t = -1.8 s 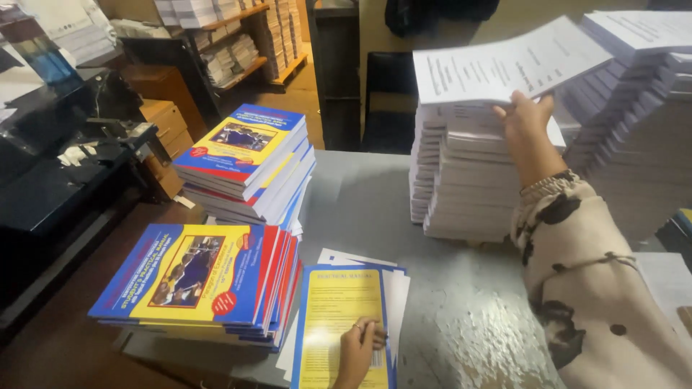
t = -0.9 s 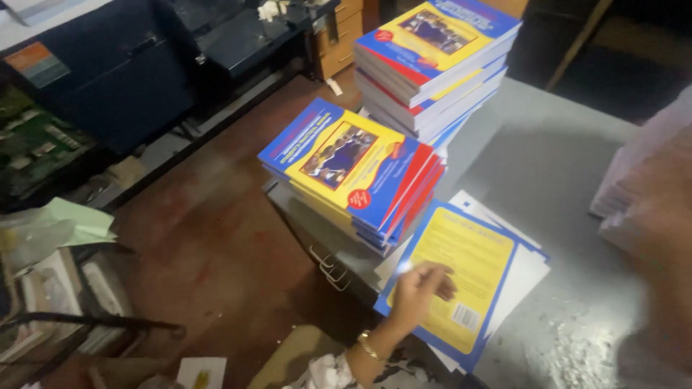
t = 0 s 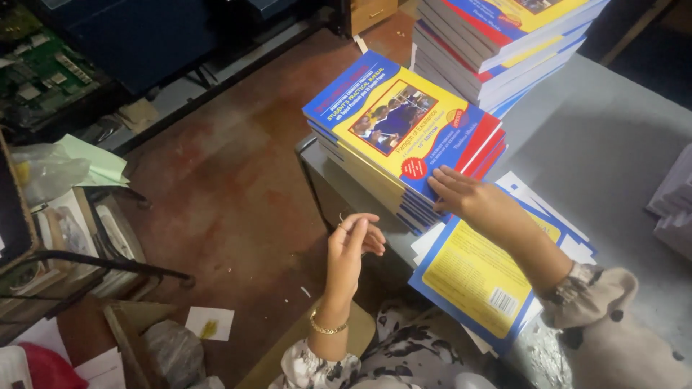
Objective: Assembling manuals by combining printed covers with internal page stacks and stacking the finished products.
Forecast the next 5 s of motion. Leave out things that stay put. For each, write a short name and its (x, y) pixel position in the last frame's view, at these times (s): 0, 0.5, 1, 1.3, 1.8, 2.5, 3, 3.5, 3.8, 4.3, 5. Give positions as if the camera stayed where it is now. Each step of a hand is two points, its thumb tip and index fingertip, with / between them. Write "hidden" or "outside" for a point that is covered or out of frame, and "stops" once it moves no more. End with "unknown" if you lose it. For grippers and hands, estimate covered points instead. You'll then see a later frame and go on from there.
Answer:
blue and yellow manual front cover: (395, 121) (399, 145) (495, 280) outside outside outside outside outside (646, 375) (573, 305) (510, 282)
left hand: (362, 222)/(376, 220) (362, 215)/(386, 214) (442, 307)/(438, 274) (567, 379)/(571, 345) outside outside outside outside (574, 375)/(541, 339) (513, 293)/(487, 269) (446, 310)/(424, 270)
right hand: (435, 212)/(431, 187) (441, 231)/(441, 219) outside/(608, 355) outside outside outside outside outside (649, 361)/(669, 344) (620, 331)/(633, 313) outside

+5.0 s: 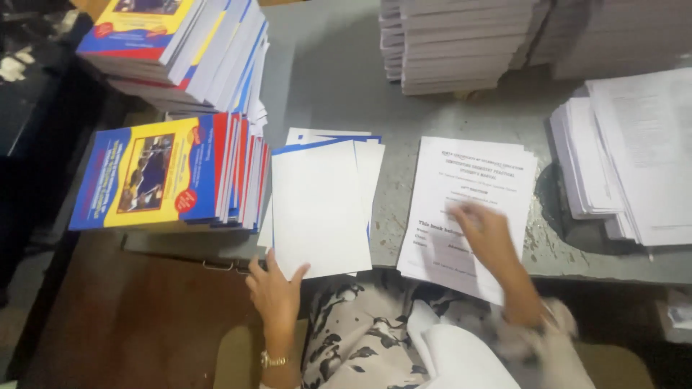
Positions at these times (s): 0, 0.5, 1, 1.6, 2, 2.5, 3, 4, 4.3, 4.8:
white manual page block: (468, 216) (476, 219) (501, 178) hidden hidden hidden (436, 204) (436, 207) (434, 210) (441, 208)
yellow back cover with blue border: hidden hidden hidden (438, 208) (434, 207) (437, 204) (522, 173) (622, 233) (670, 233) (341, 218)
left hand: (307, 264)/(272, 250) (435, 284)/(417, 241) (436, 202)/(455, 199) (375, 124)/(377, 122) (402, 171)/(397, 138) (396, 145)/(390, 138) (451, 208)/(455, 191) (459, 215)/(461, 191) (467, 225)/(465, 197) (296, 239)/(293, 227)
right hand: (450, 217)/(453, 217) (504, 283)/(506, 272) (563, 250)/(564, 250) (413, 271)/(392, 260) (404, 289)/(405, 256) (415, 290)/(429, 246) (522, 246)/(518, 255) (571, 306)/(574, 301) (609, 322)/(622, 328) (429, 289)/(405, 253)

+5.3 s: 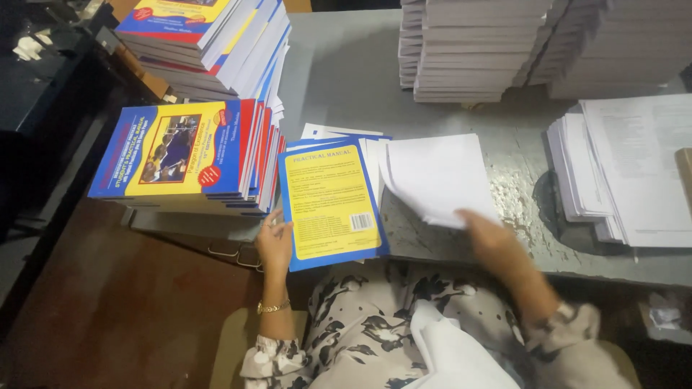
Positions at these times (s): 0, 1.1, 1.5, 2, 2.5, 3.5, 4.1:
white manual page block: (438, 182) (489, 211) (503, 212) (499, 210) (498, 207) (492, 217) (492, 102)
left hand: (292, 223)/(281, 211) (422, 206)/(414, 184) (438, 212)/(422, 174) (436, 202)/(414, 161) (428, 192)/(419, 180) (426, 196)/(428, 181) (352, 164)/(355, 158)
right hand: (468, 228)/(458, 216) (553, 239)/(557, 220) (552, 229)/(579, 207) (557, 218)/(574, 203) (555, 218)/(569, 214) (561, 242)/(551, 228) (561, 173)/(553, 151)

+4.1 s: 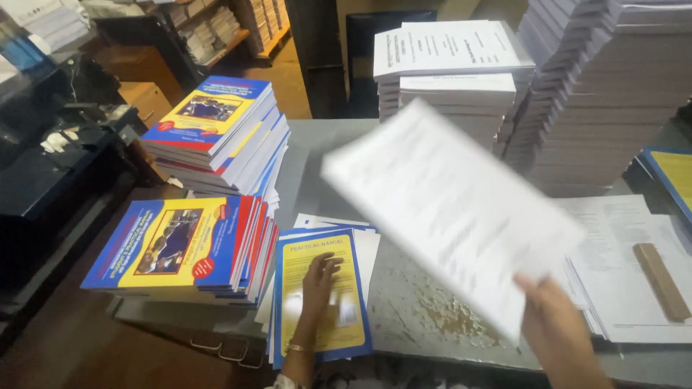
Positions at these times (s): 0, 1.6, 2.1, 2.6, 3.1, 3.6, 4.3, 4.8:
white printed page block: (446, 49) (451, 44) (452, 44) (384, 51) (384, 51) (384, 51) (384, 51) hidden
white manual page block: (454, 211) (596, 90) (587, 88) (560, 82) (460, 32) (447, 44) (451, 48) hidden
left hand: (335, 263)/(338, 255) (381, 78)/(379, 63) (383, 77)/(379, 62) (347, 228)/(337, 211) (339, 271)/(343, 264) (336, 271)/(342, 267) (339, 271)/(344, 268) (227, 289)/(228, 281)
right hand: (515, 281)/(508, 259) (601, 183)/(604, 187) (609, 179)/(597, 149) (545, 171)/(552, 168) (455, 72)/(469, 65) (449, 62)/(466, 73) (456, 77)/(471, 83) (357, 347)/(346, 329)

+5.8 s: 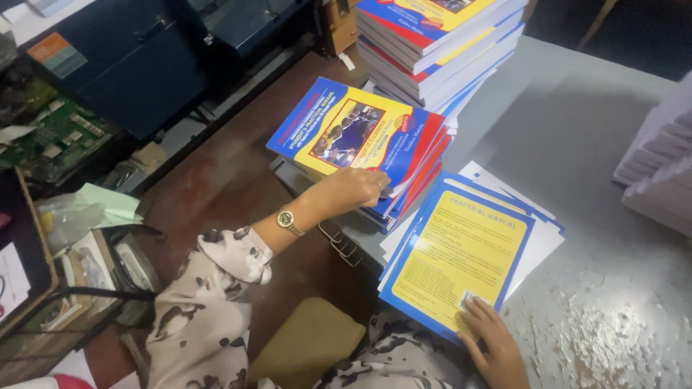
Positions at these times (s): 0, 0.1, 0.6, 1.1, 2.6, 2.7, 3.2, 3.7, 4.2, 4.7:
blue and yellow manual front cover: (348, 134) (353, 137) (374, 175) (508, 315) (650, 371) (649, 368) (642, 348) (601, 322) (597, 299) (519, 282)
white manual page block: hidden hidden hidden hidden outside outside outside (625, 357) (636, 361) (635, 364)
left hand: (383, 195)/(375, 190) (386, 195)/(378, 194) (380, 262)/(390, 258) (471, 312)/(448, 269) outside outside (563, 386)/(551, 379) (544, 347)/(508, 305) (587, 310)/(560, 284) (497, 265)/(481, 261)
right hand: (461, 337)/(462, 313) (471, 329)/(470, 306) (440, 219)/(438, 198) outside/(561, 381) outside outside outside (614, 280)/(624, 265) (597, 282)/(607, 265) (611, 287)/(618, 268)

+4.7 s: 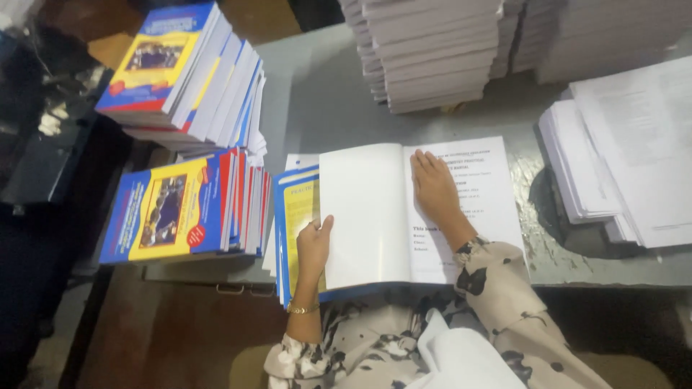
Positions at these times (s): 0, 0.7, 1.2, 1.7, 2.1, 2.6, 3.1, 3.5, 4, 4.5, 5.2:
blue and yellow manual front cover: (365, 216) (369, 224) (356, 230) (357, 231) (349, 239) (321, 249) (317, 229) stops
white manual page block: (465, 211) (464, 211) (460, 208) (460, 206) (460, 206) (460, 206) (460, 206) (457, 209) (466, 223) (467, 216) (485, 272)
left hand: (335, 218)/(332, 223) (333, 238)/(334, 242) (328, 246)/(327, 253) (331, 252)/(322, 262) (324, 267)/(317, 275) (293, 283)/(279, 283) (333, 260)/(326, 243) (418, 254)/(401, 223) (430, 275)/(426, 241) (438, 276)/(435, 249) (360, 231)/(369, 221)
right hand: (414, 174)/(412, 158) (415, 173)/(411, 156) (414, 173)/(409, 156) (406, 197)/(408, 178) (407, 194)/(409, 175) (408, 198)/(410, 172) (528, 254)/(531, 240) (520, 265)/(535, 244) (526, 304)/(538, 302) (496, 261)/(510, 254) (418, 266)/(399, 241)

